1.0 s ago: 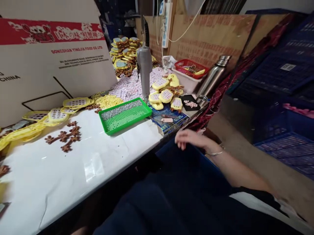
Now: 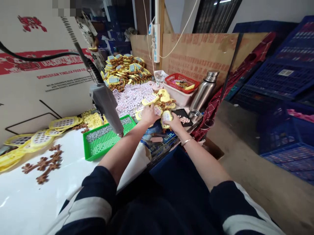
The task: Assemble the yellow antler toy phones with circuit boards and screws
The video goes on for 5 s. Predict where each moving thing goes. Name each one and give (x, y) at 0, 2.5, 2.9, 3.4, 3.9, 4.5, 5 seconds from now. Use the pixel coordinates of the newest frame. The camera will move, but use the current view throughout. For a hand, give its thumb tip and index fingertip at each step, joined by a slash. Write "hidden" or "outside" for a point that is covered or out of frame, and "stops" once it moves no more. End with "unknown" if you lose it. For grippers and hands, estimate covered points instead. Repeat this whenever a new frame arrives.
bunch of yellow antler toy phones: (166, 119) (170, 187) (172, 176) stops
bunch of yellow antler toy phones: (164, 97) (164, 97) (164, 97) (159, 100) (153, 103) (159, 102) (166, 147)
yellow antler toy phone: hidden (148, 118) (144, 116) (147, 114) (141, 113) (145, 116) (146, 121)
left hand: (158, 117)/(154, 107) (162, 147)/(163, 141) (155, 127)/(155, 119) (146, 120)/(146, 115) (144, 108)/(144, 111) (146, 111)/(148, 110) (170, 134)/(168, 126)
right hand: (163, 122)/(168, 113) (163, 179)/(162, 182) (169, 148)/(168, 151) unknown

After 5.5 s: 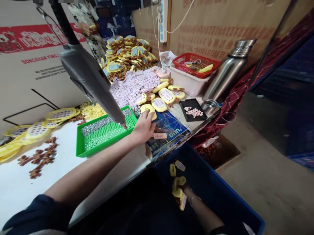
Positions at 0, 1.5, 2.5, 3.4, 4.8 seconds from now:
bunch of yellow antler toy phones: (179, 193) (165, 172) stops
bunch of yellow antler toy phones: (163, 99) (165, 93) (212, 180) (185, 206) hidden
yellow antler toy phone: (142, 99) (142, 99) (171, 110) (163, 122) (154, 124)
bunch of yellow antler toy phones: (177, 92) (177, 92) (177, 92) (177, 92) (177, 107)
left hand: (153, 123)/(154, 113) (152, 110)/(147, 102) (176, 119)/(169, 107) (163, 125)/(166, 118) (157, 128)/(154, 123)
right hand: (167, 179)/(169, 184) (163, 99)/(166, 93) (212, 183)/(204, 178) (185, 114)/(181, 108) (180, 105)/(175, 79)

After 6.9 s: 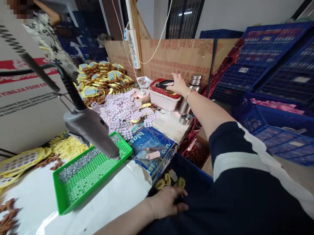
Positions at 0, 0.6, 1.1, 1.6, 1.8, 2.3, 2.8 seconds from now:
pair of yellow antler toy phones: (146, 106) (146, 106) (146, 106) (142, 111) (144, 108) (135, 115) (143, 108)
right hand: (166, 89)/(170, 74) (145, 117)/(141, 112) (142, 108)/(140, 107) (145, 110)/(140, 105) (144, 104)/(141, 102) (137, 113)/(135, 110) (146, 100)/(143, 92)

